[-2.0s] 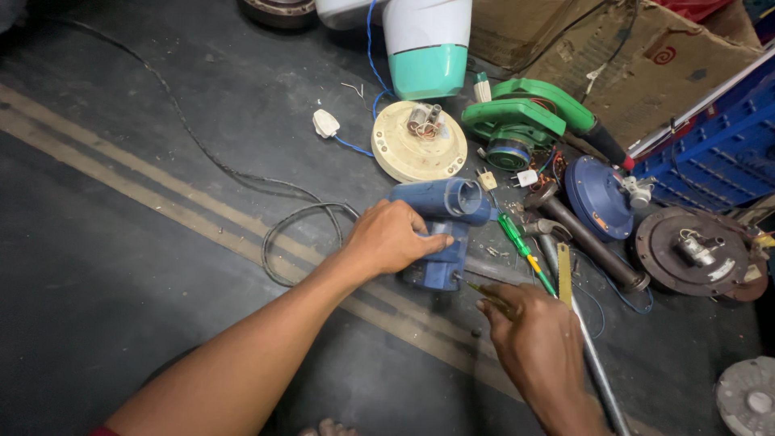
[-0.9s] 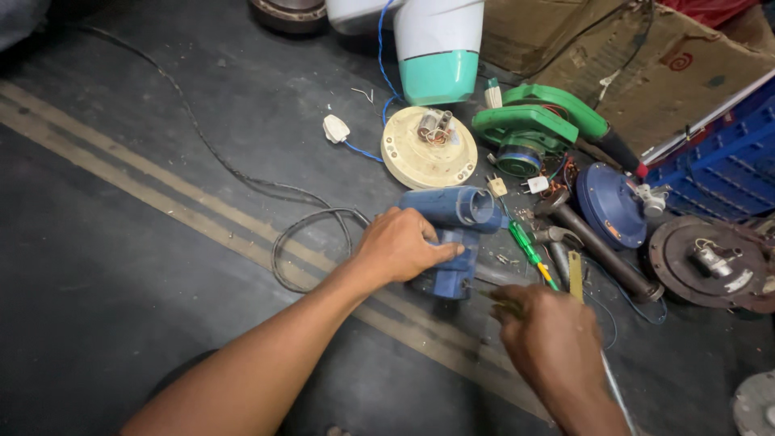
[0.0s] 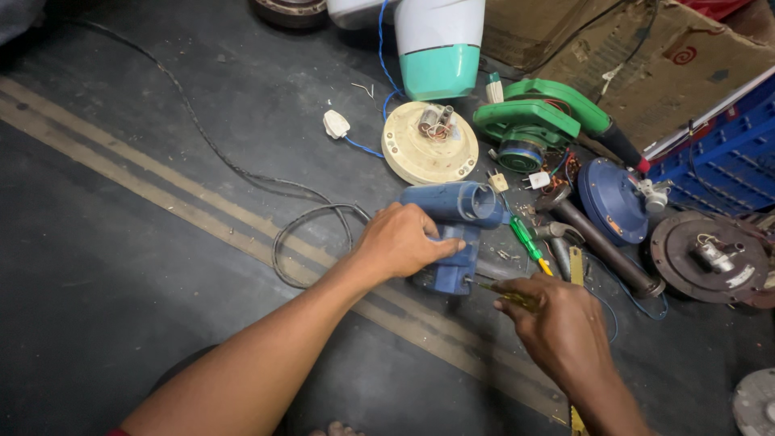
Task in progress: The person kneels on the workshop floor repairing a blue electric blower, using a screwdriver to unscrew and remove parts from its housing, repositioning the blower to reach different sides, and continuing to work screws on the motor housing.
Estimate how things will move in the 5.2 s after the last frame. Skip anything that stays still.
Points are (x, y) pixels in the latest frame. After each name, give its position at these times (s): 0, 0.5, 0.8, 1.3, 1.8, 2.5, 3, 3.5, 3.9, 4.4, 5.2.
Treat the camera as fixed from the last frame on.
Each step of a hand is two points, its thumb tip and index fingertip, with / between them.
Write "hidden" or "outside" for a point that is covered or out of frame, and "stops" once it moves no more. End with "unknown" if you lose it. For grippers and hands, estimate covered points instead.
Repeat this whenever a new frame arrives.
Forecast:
blue electric blower: (448, 234) (449, 235) (448, 234) (437, 234) (431, 231) (429, 235) stops
yellow-handled screwdriver: (511, 294) (509, 295) (496, 296) (488, 296) (481, 295) (482, 287) (487, 290) (487, 295) (485, 296) (487, 295) (486, 348)
left hand: (459, 246)/(431, 249) (459, 248)/(430, 250) (458, 246)/(426, 250) (447, 253)/(431, 237) (434, 283)/(443, 276) (453, 363)/(443, 356) (438, 300)/(461, 280) (429, 299)/(443, 289) (431, 311)/(441, 292) (443, 315)/(446, 298) (451, 302)/(450, 295)
right hand: (495, 303)/(499, 285) (491, 305)/(491, 282) (490, 305)/(486, 285) (484, 304)/(475, 287) (473, 305)/(474, 292) (485, 293)/(480, 281) (482, 297)/(480, 286) (475, 300)/(477, 289) (478, 305)/(479, 294) (483, 304)/(480, 292) (498, 357)/(503, 329)

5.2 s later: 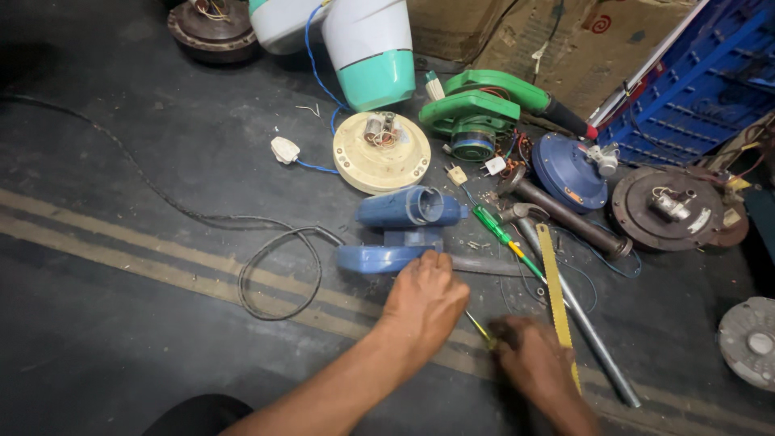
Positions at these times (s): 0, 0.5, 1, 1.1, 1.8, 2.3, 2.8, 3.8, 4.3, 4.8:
blue electric blower: (404, 237) (407, 239) (418, 240) (420, 240) (424, 240) (426, 240) (424, 239) (435, 241) stops
yellow-handled screwdriver: (489, 338) hidden hidden hidden hidden hidden hidden (504, 299) (501, 292) (500, 286)
left hand: (444, 300)/(442, 293) (438, 284)/(444, 277) (396, 214)/(377, 192) (392, 215)/(375, 198) (382, 222)/(382, 214) (383, 219)/(385, 214) (380, 222)/(387, 226) (433, 229)/(420, 254) stops
right hand: (502, 345)/(502, 316) (463, 321)/(448, 298) (454, 293)/(454, 277) (455, 291)/(451, 278) (455, 290)/(454, 274) (460, 291)/(459, 279) (454, 290)/(457, 276) (518, 317)/(503, 296) (529, 306)/(498, 284) (531, 310)/(493, 280)

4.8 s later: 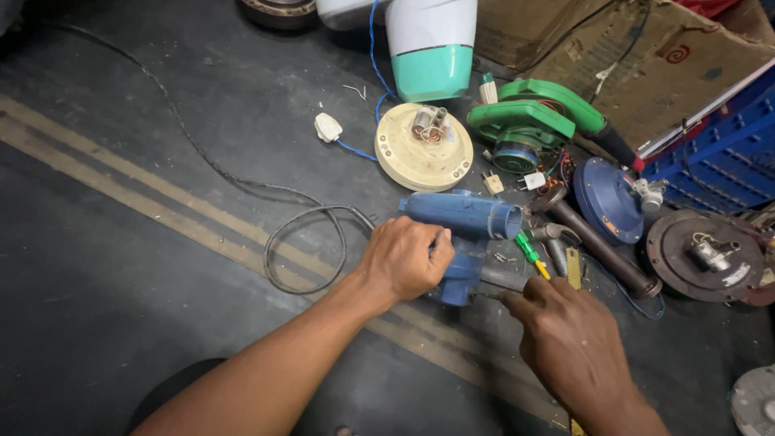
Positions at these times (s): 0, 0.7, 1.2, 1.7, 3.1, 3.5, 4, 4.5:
right hand: (535, 330)/(502, 294) (526, 321)/(514, 301) (501, 326)/(520, 312) (509, 305)/(514, 297) (509, 316)/(508, 298) (500, 308)/(513, 289) (497, 304)/(506, 306) (516, 338)/(510, 322)

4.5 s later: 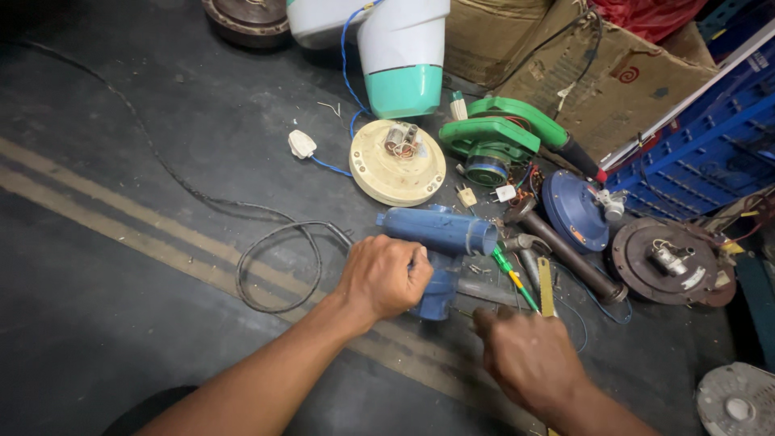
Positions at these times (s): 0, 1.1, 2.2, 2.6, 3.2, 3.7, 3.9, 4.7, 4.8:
blue electric blower: (432, 258) (432, 258) (407, 238) (404, 259) (392, 263) (398, 260) stops
yellow-handled screwdriver: (484, 321) (485, 319) (527, 342) (508, 337) (468, 331) (467, 337) (469, 336) stops
left hand: (424, 253)/(412, 268) (422, 251)/(410, 268) (363, 196)/(389, 224) (351, 201)/(379, 240) (335, 241)/(362, 257) (337, 243)/(368, 257) stops
right hand: (497, 348)/(491, 332) (486, 328)/(477, 310) (528, 318)/(505, 334) (508, 326)/(500, 342) (461, 339)/(460, 323) (457, 342)/(457, 325) (456, 336)/(463, 320) (461, 327)/(467, 318) (461, 328)/(469, 318)

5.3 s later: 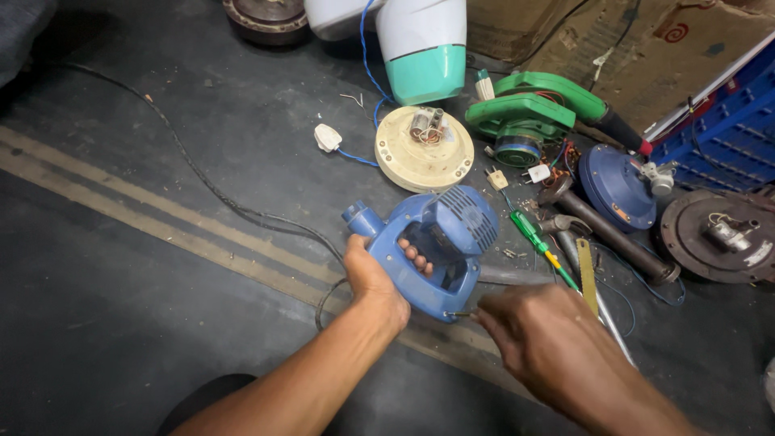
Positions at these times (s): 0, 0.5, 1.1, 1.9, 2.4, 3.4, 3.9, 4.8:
yellow-handled screwdriver: (488, 316) (485, 312) (502, 314) (500, 295) (508, 302) stops
right hand: (473, 319)/(480, 316) (533, 257)/(524, 319) (486, 311)/(499, 307) (485, 306)/(496, 290) (496, 306)/(499, 280) (498, 306)/(506, 281) (502, 305)/(504, 285) (493, 311)/(491, 294)

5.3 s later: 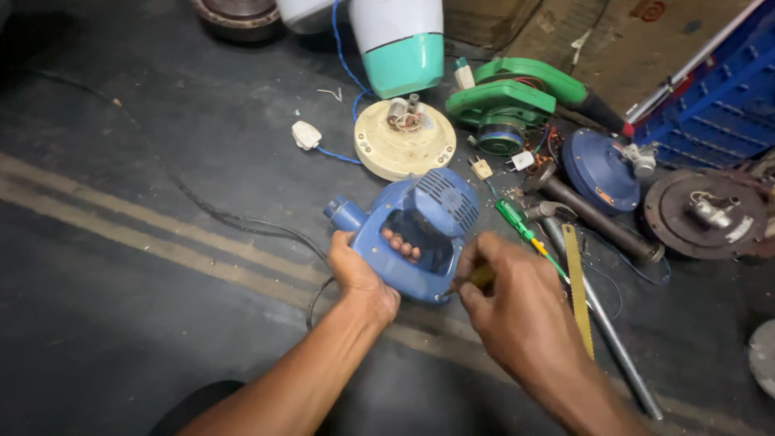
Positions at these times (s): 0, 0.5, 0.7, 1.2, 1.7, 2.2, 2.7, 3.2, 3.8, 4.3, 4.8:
blue electric blower: (412, 231) (439, 219) (438, 217) (437, 214) (441, 213) stops
yellow-handled screwdriver: (477, 279) (506, 273) (506, 280) (501, 275) (513, 267) (522, 273) (538, 264) (544, 236) (535, 236) (542, 236) (536, 228)
left hand: (355, 228)/(383, 235) (386, 213)/(418, 220) (381, 206)/(416, 218) (397, 204)/(414, 216) (419, 230)/(390, 221) (442, 260)/(426, 206) (461, 284)/(465, 272) (463, 289)/(463, 276) (466, 280)/(465, 274) (466, 287)/(469, 278) (465, 287)/(471, 277)
right hand: (458, 285)/(471, 270) (493, 276)/(493, 265) (486, 276)/(507, 267) (485, 277)/(490, 265) (498, 272)/(506, 260) (501, 270)/(509, 257) (520, 270)/(526, 254) (528, 239)/(540, 218) (522, 240)/(527, 222) (524, 233)/(532, 217) (520, 228)/(532, 226)

